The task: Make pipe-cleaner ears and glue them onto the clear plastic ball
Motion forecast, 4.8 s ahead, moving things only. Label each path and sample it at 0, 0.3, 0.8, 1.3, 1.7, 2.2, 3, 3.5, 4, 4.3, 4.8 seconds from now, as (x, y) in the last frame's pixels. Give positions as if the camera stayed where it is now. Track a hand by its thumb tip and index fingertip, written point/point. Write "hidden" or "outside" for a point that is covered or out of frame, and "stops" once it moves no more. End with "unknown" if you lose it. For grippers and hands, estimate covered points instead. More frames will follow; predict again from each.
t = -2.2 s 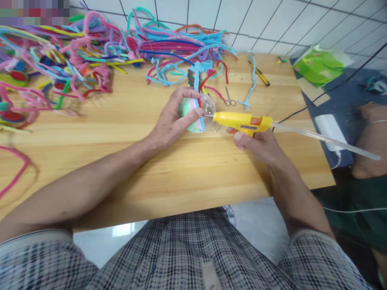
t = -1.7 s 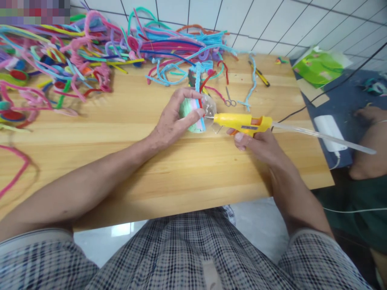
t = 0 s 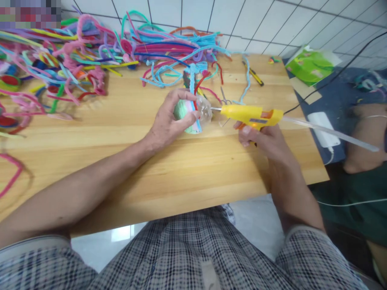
yellow hot glue gun: (253, 116) (309, 87) (317, 102) (309, 107) stops
small metal scissors: (224, 98) (224, 98) (224, 98) (224, 98) (224, 98) (224, 98) (224, 98) (224, 98) (224, 98) (223, 98) (232, 92)
right hand: (239, 126)/(237, 127) (279, 99)/(280, 104) (298, 109)/(296, 114) (302, 134)/(317, 132) (224, 116)/(226, 117) (191, 119)/(202, 96) (194, 120)/(203, 97) (204, 120)/(209, 99) (230, 94)/(232, 100) (222, 95)/(225, 96) (232, 90)/(233, 90)

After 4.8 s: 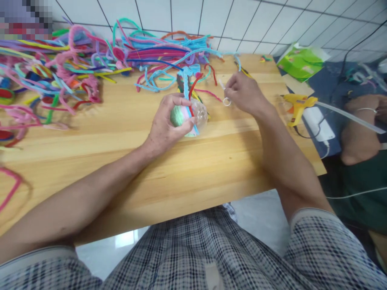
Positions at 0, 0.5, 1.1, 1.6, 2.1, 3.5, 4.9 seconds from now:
small metal scissors: (225, 93) (216, 121) (213, 121) (212, 122) (213, 123) (214, 124) (216, 124)
left hand: (195, 122)/(189, 105) (195, 122)/(189, 105) (195, 122)/(189, 106) (195, 122)/(189, 105) (193, 117)/(188, 106) (192, 115)/(189, 108) (197, 128)/(191, 109)
right hand: (225, 91)/(226, 90) (198, 127)/(208, 128) (197, 126)/(209, 127) (196, 124)/(209, 126) (197, 125)/(208, 126) (197, 127)/(209, 129) (196, 130)/(210, 130)

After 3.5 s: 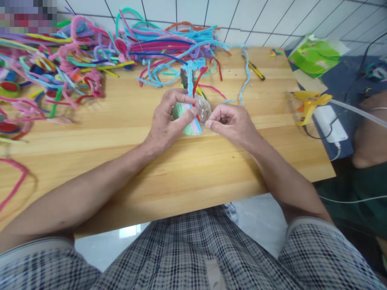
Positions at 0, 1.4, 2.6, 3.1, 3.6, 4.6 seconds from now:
left hand: (195, 112)/(192, 104) (200, 126)/(194, 105) (202, 131)/(196, 105) (201, 130)/(196, 105) (202, 133)/(193, 105) (201, 130)/(192, 103)

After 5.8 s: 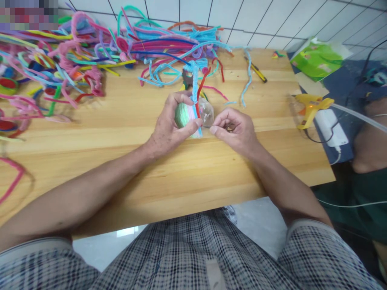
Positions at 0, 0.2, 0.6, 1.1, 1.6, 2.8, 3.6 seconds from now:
clear plastic ball wrapped in pipe cleaners with blue ears: (194, 115) (194, 115) (194, 115) (194, 115) (194, 117) (218, 105) (218, 109)
small metal scissors: (223, 126) (229, 111) (233, 104) (230, 103) (237, 114) hidden hidden
left hand: (201, 129)/(192, 104) (202, 130)/(192, 104) (201, 128)/(190, 105) (199, 126)/(190, 107) (201, 134)/(191, 105) (196, 130)/(195, 92) (208, 132)/(195, 100)
right hand: (206, 127)/(216, 129) (221, 105)/(227, 110) (229, 99)/(236, 103) (224, 103)/(222, 107) (196, 139)/(203, 99) (222, 132)/(225, 92) (241, 123)/(216, 109)

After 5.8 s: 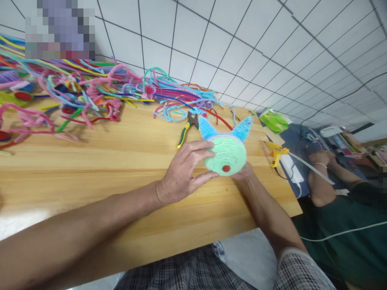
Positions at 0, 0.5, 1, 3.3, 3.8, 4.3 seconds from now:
clear plastic ball wrapped in pipe cleaners with blue ears: (226, 154) (225, 153) (225, 154) (216, 155) stops
left hand: (220, 175)/(215, 155) (219, 175)/(216, 155) (219, 174)/(215, 154) (206, 141)/(212, 136) (207, 142)/(212, 135) (210, 144)/(212, 136)

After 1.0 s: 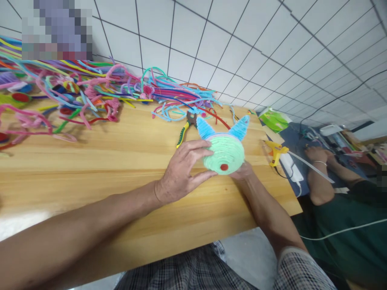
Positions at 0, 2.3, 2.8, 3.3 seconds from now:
clear plastic ball wrapped in pipe cleaners with blue ears: (224, 153) (214, 155) stops
left hand: (218, 174)/(214, 154) (204, 140)/(211, 135) (206, 141)/(211, 134) (208, 143)/(211, 135)

